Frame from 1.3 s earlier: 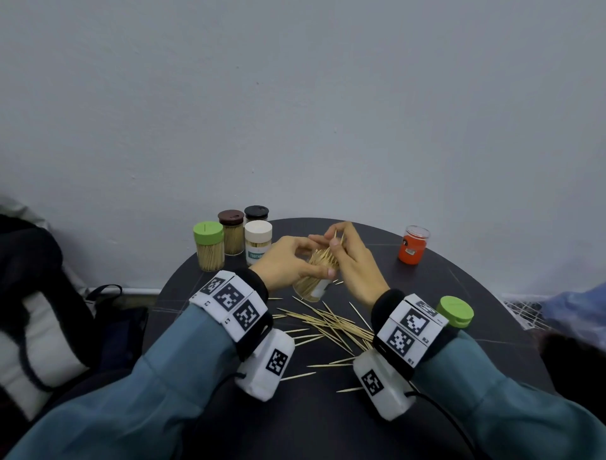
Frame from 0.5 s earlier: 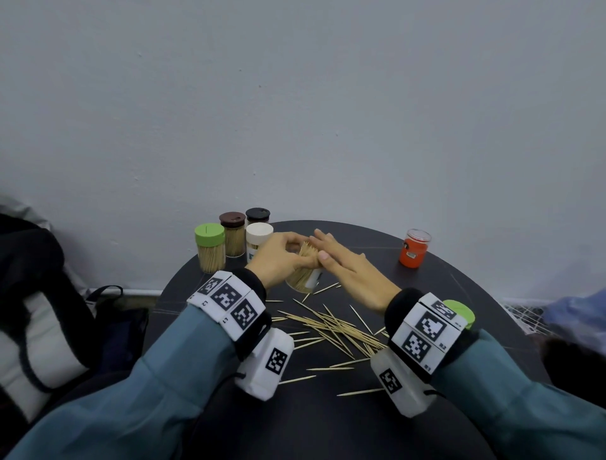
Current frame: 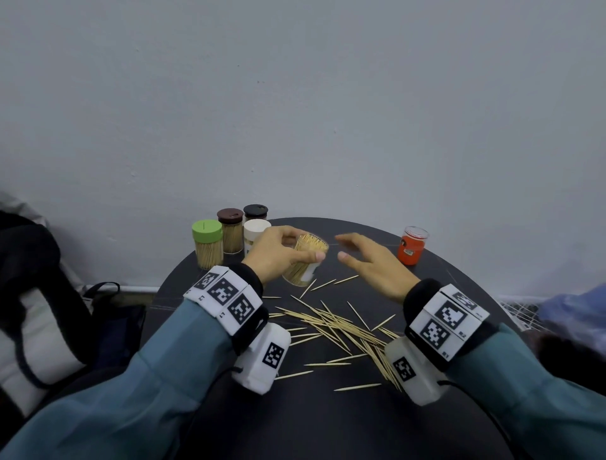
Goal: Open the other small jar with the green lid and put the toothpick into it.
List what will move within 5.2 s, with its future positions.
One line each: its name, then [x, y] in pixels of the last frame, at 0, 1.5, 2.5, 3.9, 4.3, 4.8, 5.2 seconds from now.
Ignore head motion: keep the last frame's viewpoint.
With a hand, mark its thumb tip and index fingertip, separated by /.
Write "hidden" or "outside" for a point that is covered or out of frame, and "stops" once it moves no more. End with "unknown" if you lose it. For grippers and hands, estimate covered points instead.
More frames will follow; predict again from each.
bunch of toothpicks: hidden [333, 312] [366, 235] hidden hidden hidden hidden
left hand: [324, 251]/[312, 234] [323, 256]/[311, 237] [329, 258]/[317, 238] [329, 248]/[315, 233] [330, 253]/[317, 234] [333, 257]/[321, 237] [334, 260]/[322, 239]
right hand: [336, 252]/[333, 233] [333, 307]/[338, 298] [360, 225]/[362, 228] [325, 236]/[318, 218] [350, 264]/[352, 244] [374, 362]/[375, 319] [378, 344]/[378, 330]

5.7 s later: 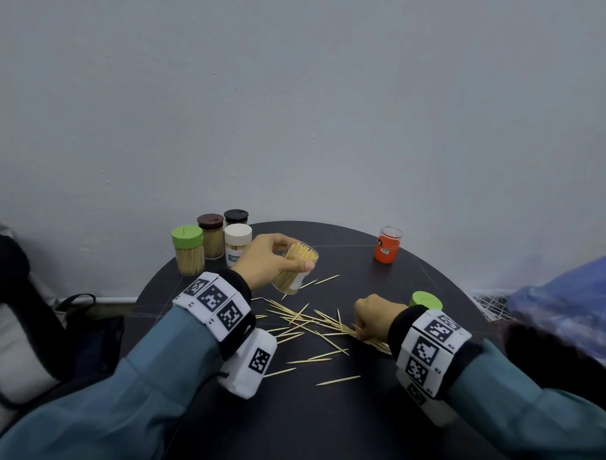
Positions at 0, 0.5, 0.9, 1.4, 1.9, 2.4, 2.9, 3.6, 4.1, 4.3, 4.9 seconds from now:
clear toothpick jar: [294, 268] [295, 269] [296, 272] [303, 274] [305, 278] [300, 257] [295, 255] stops
bunch of toothpicks: [356, 332] [360, 317] [355, 277] [318, 238] [326, 250] [319, 243] [313, 251] [313, 256] [307, 261] stops
left hand: [313, 261]/[300, 242] [313, 262]/[300, 243] [313, 266]/[302, 245] [321, 268]/[312, 246] [330, 278]/[319, 250] [318, 270]/[311, 237] [311, 272]/[305, 238] [310, 275]/[305, 239] [309, 273]/[304, 238] [309, 275]/[304, 240] [311, 280]/[305, 245]
right hand: [354, 331]/[356, 318] [354, 317]/[355, 303] [343, 266]/[345, 265] [315, 224]/[317, 226] [331, 225]/[309, 239] [325, 242]/[322, 227] [315, 250]/[316, 246] [318, 252]/[316, 250] [307, 260]/[307, 258] [313, 261]/[316, 260] [311, 259]/[315, 261]

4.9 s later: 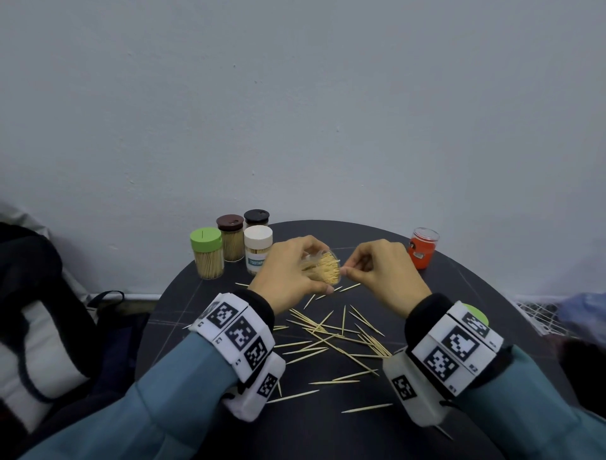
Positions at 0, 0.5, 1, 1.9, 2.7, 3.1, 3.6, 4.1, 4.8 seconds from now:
bunch of toothpicks: hidden hidden hidden [378, 347] [378, 344] [373, 345] [373, 345] [373, 334] [379, 286]
left hand: [337, 291]/[330, 251] [337, 292]/[333, 252] [337, 286]/[330, 249] [330, 278]/[321, 244] [337, 285]/[327, 248] [336, 288]/[326, 251] [335, 291]/[326, 252] stops
right hand: [336, 267]/[341, 270] [337, 266]/[342, 269] [339, 264]/[341, 259] [371, 288]/[345, 270] [375, 362]/[370, 332] [373, 344]/[376, 341] [375, 343]/[384, 349] [378, 332]/[382, 325] [385, 286]/[379, 284]

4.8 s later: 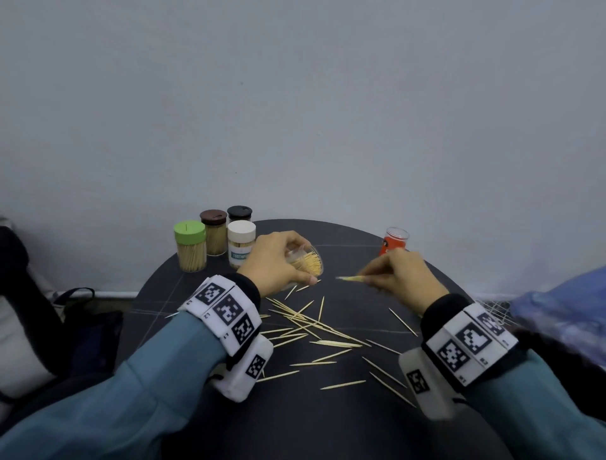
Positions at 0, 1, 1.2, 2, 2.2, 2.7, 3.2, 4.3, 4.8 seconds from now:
clear toothpick jar: [304, 264] [298, 263] [297, 264] [275, 257] [279, 257] [287, 262] [288, 266] stops
bunch of toothpicks: hidden [309, 323] [309, 323] [294, 317] [301, 318] [331, 326] [328, 332] [327, 299] [335, 256]
left hand: [320, 280]/[311, 246] [315, 270]/[303, 240] [315, 270]/[302, 240] [294, 260]/[281, 232] [298, 260]/[284, 232] [306, 265]/[294, 237] [308, 271]/[296, 241] stops
right hand: [361, 276]/[356, 275] [332, 283]/[326, 266] [333, 348]/[320, 299] [287, 318]/[286, 306] [294, 315]/[295, 308] [320, 327]/[323, 317] [333, 336]/[332, 327] [339, 302]/[339, 300] [353, 255]/[347, 258]

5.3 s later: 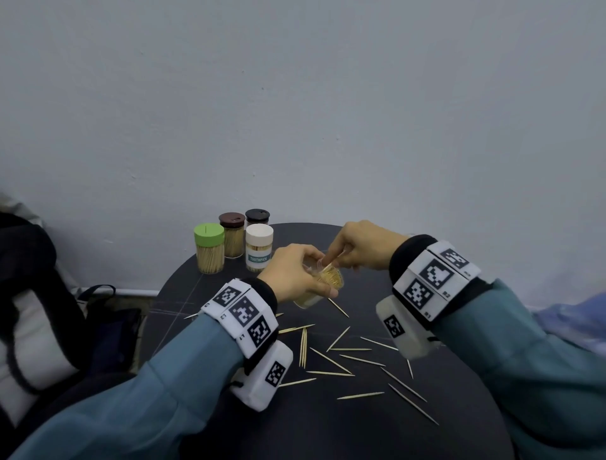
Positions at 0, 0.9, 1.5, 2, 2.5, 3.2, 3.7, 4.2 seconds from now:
bunch of toothpicks: hidden hidden hidden [358, 358] [348, 356] [336, 355] [350, 353] [367, 275]
right hand: [332, 263]/[320, 262] [326, 257]/[329, 250] [332, 260]/[329, 253] [374, 366]/[368, 335] [347, 380]/[341, 346] [348, 357]/[345, 347] [354, 359]/[355, 353] [390, 286]/[388, 291]

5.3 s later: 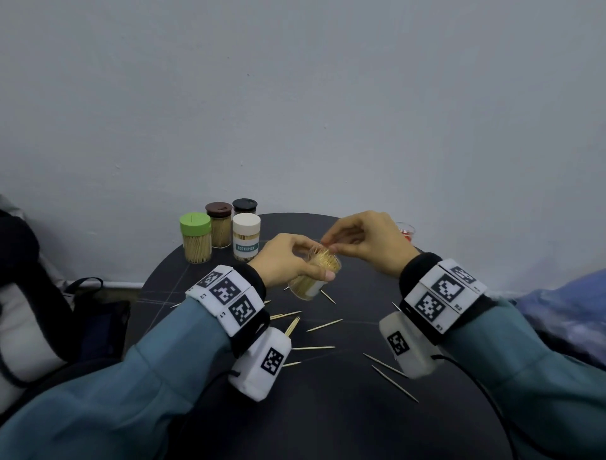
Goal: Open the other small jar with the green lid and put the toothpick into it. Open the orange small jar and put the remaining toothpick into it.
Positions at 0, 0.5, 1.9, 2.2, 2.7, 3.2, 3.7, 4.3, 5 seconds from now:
clear toothpick jar: [314, 275] [369, 272] [338, 264] [332, 267] [299, 250] [225, 245] [210, 256] [207, 254] [202, 251]
green lid: [434, 303] [434, 303] [359, 241] [350, 247] [310, 227] [231, 225] [214, 236] [208, 237] [200, 238]
left hand: [333, 275]/[325, 250] [388, 270]/[375, 239] [358, 263]/[347, 236] [350, 268]/[345, 243] [316, 248]/[302, 219] [236, 244]/[223, 213] [220, 255]/[207, 224] [246, 245]/[244, 221] [395, 232]/[400, 205]
right hand: [327, 251]/[322, 244] [417, 299]/[408, 280] [345, 237]/[341, 225] [334, 243]/[336, 236] [341, 286]/[342, 286] [342, 317]/[335, 304] [343, 315]/[335, 305] [354, 317]/[345, 306] [424, 309]/[416, 299]

